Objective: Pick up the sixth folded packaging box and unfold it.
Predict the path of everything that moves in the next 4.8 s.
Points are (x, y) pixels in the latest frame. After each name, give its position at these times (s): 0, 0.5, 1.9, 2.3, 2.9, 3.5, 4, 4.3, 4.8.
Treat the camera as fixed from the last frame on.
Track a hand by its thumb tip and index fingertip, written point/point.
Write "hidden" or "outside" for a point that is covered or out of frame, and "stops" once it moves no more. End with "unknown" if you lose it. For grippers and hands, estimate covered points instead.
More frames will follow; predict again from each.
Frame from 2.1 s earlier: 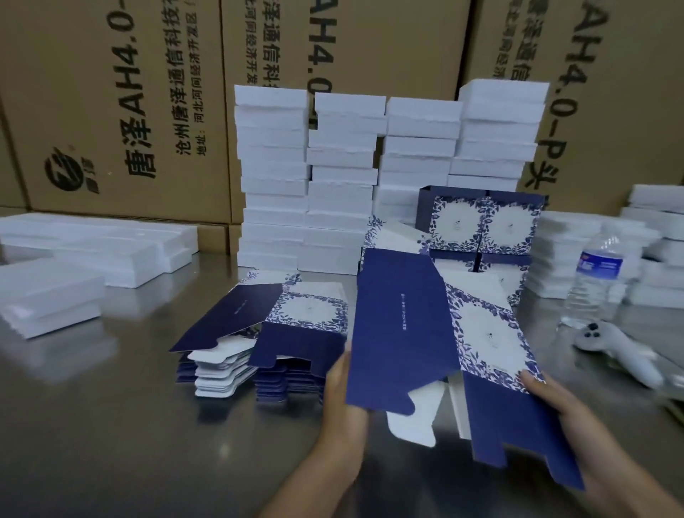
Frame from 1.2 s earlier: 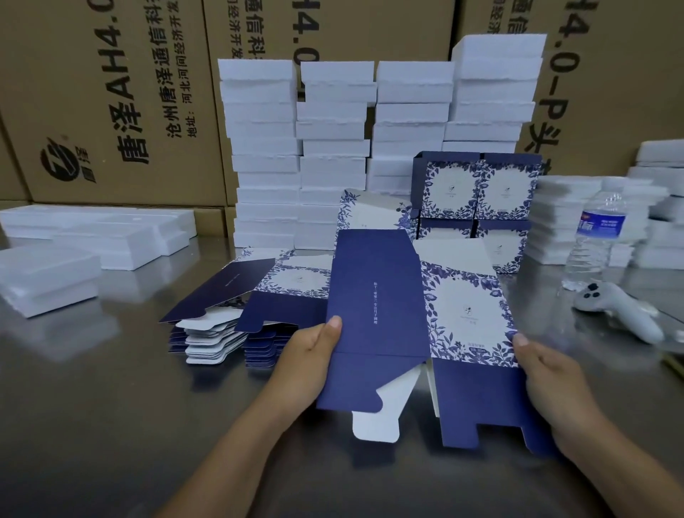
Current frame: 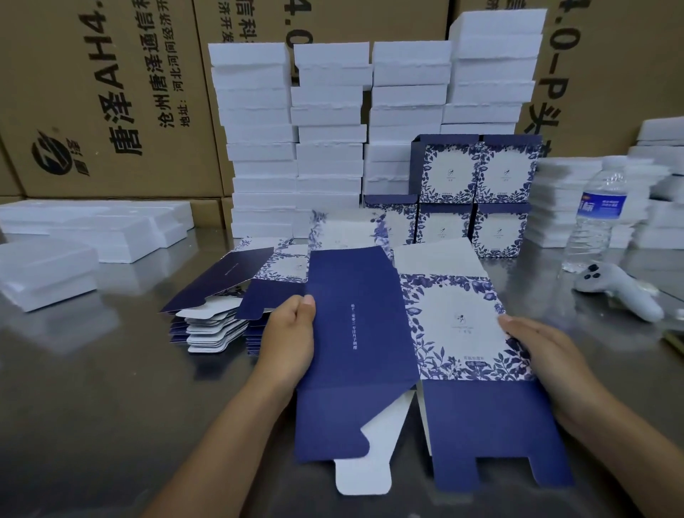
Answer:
navy floral packaging box: (408, 336) (416, 361) (406, 328) (412, 346) (421, 372) (434, 382) (431, 373) (437, 357) (428, 351)
left hand: (307, 291)/(312, 321) (306, 292)/(318, 320) (311, 264)/(365, 272) unknown
right hand: (493, 317)/(475, 328) (493, 322)/(480, 336) (469, 331)/(448, 328) unknown

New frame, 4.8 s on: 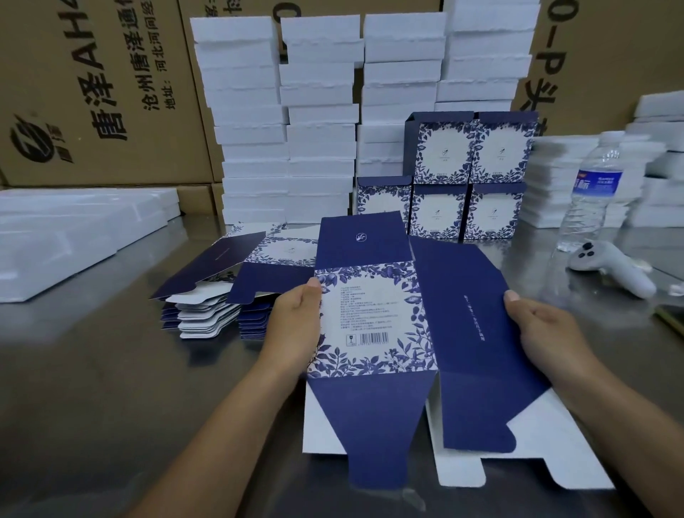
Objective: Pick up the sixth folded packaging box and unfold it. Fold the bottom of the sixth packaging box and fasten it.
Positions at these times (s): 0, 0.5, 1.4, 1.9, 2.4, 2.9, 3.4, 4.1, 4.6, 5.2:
navy floral packaging box: (422, 331) (426, 316) (414, 295) (407, 278) (398, 274) (396, 292) (407, 286) (403, 289) (411, 287) (416, 279)
left hand: (315, 275)/(326, 301) (318, 277)/(326, 307) (308, 276)/(322, 297) (307, 271)/(331, 291) (299, 276)/(318, 299) (327, 275)/(343, 284) (346, 323)/(368, 276) (375, 301)/(355, 267) (360, 303)/(343, 260) (388, 313)/(356, 260)
right hand: (502, 290)/(492, 324) (514, 285)/(498, 315) (504, 287)/(483, 311) (496, 296)/(485, 321) (487, 296)/(472, 323) (457, 307)/(442, 322) (450, 312)/(446, 278) (477, 284)/(448, 315) (439, 317)/(461, 328) (453, 305)/(455, 338)

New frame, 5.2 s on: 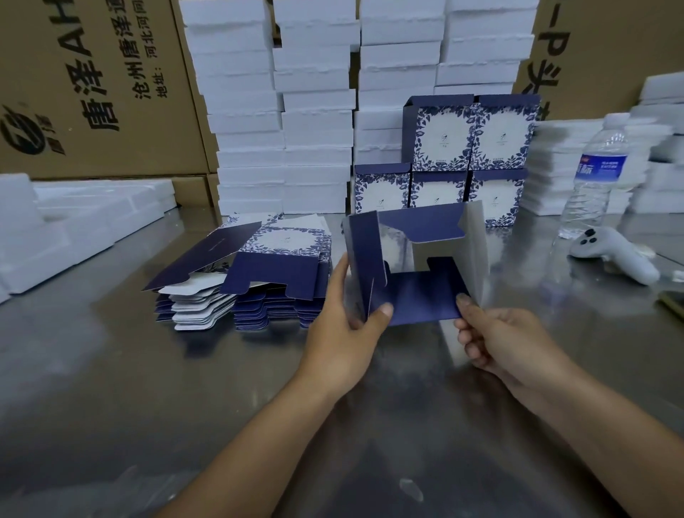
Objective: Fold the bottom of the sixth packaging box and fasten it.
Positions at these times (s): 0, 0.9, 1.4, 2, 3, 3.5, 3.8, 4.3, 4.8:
navy floral packaging box: (414, 267) (408, 268) (409, 268) (416, 266) (409, 265) (411, 278) (405, 277) (414, 287) (420, 286)
left hand: (386, 302)/(353, 249) (394, 315)/(383, 302) (406, 319)/(392, 307) (416, 330)/(391, 304) (373, 306)/(363, 298) (388, 283)/(338, 225) (407, 278)/(354, 213) (386, 267)/(380, 257) (401, 276)/(390, 260)
right hand: (452, 293)/(454, 327) (432, 303)/(429, 338) (415, 309)/(422, 344) (411, 317)/(424, 345) (437, 296)/(452, 327) (444, 290)/(471, 231) (441, 327)/(446, 241) (452, 280)/(469, 301) (473, 273)/(489, 312)

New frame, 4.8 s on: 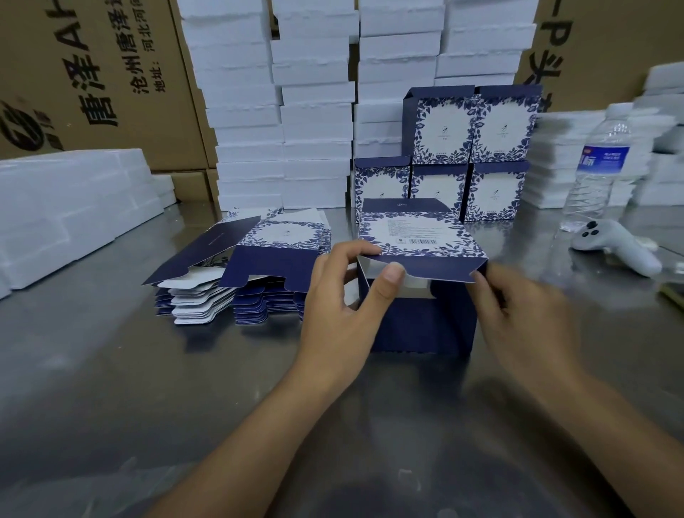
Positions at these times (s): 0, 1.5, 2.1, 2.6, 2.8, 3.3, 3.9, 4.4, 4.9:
navy floral packaging box: (419, 278) (389, 265) (402, 275) (435, 277) (429, 281) (421, 286) (428, 283) stops
left hand: (399, 267)/(389, 252) (344, 235)/(345, 237) (374, 252)/(371, 242) (404, 287)/(391, 239) (405, 292)/(373, 275) (375, 270)/(347, 305) (391, 291)/(350, 319) (395, 302)/(357, 324) (394, 318)/(356, 333)
right hand: (472, 264)/(488, 304) (435, 304)/(460, 342) (436, 283)/(461, 241) (501, 246)/(488, 250) (492, 250)/(484, 255) (495, 255)/(475, 265) (503, 251)/(484, 262) stops

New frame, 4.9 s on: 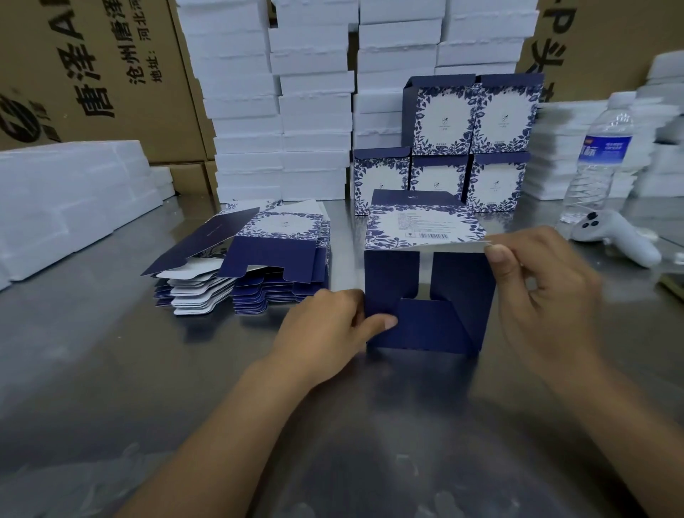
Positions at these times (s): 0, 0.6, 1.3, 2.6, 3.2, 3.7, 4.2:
navy floral packaging box: (427, 270) (428, 270) (434, 268) (417, 282) stops
left hand: (392, 308)/(355, 323) (390, 324)/(362, 330) (389, 334)/(363, 335) (407, 270)/(410, 253) (415, 262)/(416, 261) (397, 261)/(397, 265) (383, 253)/(392, 250)
right hand: (501, 237)/(481, 246) (501, 236)/(481, 246) (511, 235)/(491, 245) (435, 267)/(434, 253) (435, 261)/(428, 258) (450, 256)/(447, 258) (456, 254)/(452, 257)

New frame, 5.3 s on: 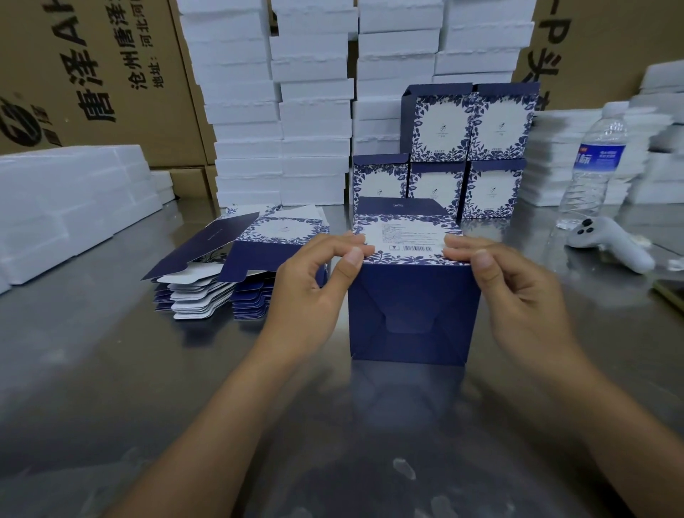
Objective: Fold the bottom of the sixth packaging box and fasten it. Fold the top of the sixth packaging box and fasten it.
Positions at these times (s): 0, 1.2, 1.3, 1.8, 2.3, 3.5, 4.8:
navy floral packaging box: (411, 280) (416, 285) (421, 286) (423, 288) (413, 286) (416, 265) (418, 281)
left hand: (361, 249)/(378, 253) (392, 270)/(364, 206) (400, 282)/(374, 213) (403, 285)/(373, 216) (346, 244)/(364, 222) (395, 267)/(343, 189) (386, 250)/(385, 271)
right hand: (471, 250)/(443, 250) (425, 296)/(463, 237) (425, 291)/(469, 238) (425, 290)/(470, 240) (482, 254)/(474, 230) (428, 277)/(471, 203) (442, 251)/(435, 264)

